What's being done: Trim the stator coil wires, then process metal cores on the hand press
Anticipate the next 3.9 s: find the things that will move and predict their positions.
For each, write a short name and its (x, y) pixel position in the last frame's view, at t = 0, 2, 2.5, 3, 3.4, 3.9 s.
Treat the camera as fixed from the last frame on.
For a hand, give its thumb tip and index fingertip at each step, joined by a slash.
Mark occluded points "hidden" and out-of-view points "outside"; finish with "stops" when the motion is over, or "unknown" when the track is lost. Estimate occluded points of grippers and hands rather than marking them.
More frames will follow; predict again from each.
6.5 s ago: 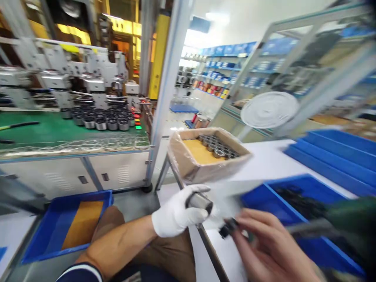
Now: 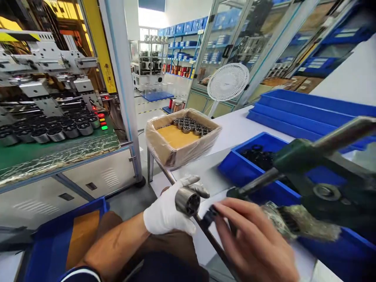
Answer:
cylindrical metal stator core: (187, 201) (211, 179) (199, 197) (205, 205) (190, 216) (194, 219)
black plastic end insert: (210, 215) (212, 176) (196, 193) (215, 210) (200, 224) (205, 228)
left hand: (201, 240)/(201, 179) (216, 185)/(214, 175) (210, 218)/(204, 184) (221, 235)/(214, 193) (216, 262)/(200, 205) (215, 262)/(206, 209)
right hand: (214, 217)/(210, 208) outside unknown

